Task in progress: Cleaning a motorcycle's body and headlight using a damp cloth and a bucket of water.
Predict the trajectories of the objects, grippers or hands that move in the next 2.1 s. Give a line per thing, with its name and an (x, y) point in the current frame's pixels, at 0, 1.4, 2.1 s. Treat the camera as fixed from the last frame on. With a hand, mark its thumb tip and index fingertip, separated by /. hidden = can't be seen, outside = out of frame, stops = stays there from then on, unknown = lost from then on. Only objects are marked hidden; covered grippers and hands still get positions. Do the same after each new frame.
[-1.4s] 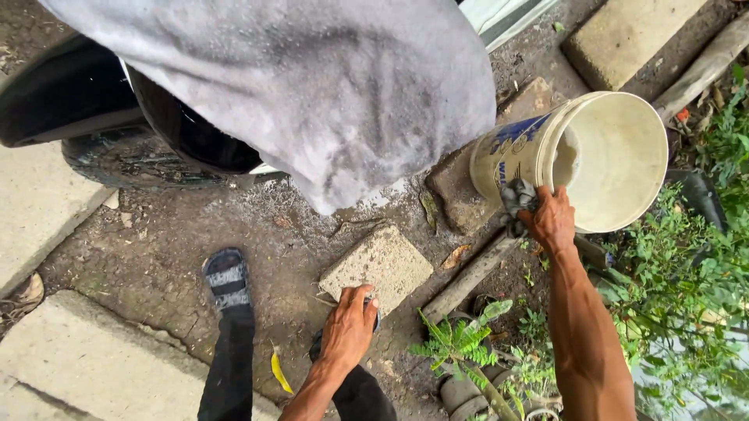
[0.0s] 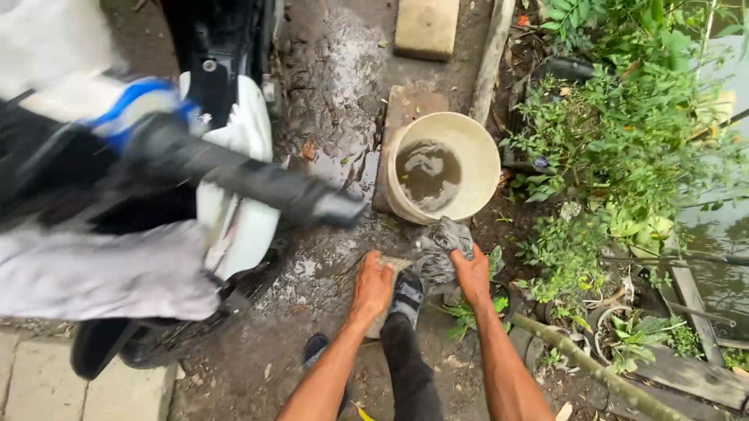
cream plastic bucket: (440, 168) (432, 216) (391, 317)
crumpled dark grey rag: (441, 251) (468, 262) (433, 350)
left hand: (390, 263)/(379, 250) (381, 253)/(374, 239) (354, 354)/(349, 333)
right hand: (456, 250)/(463, 240) (480, 253)/(475, 239) (446, 351)/(444, 334)

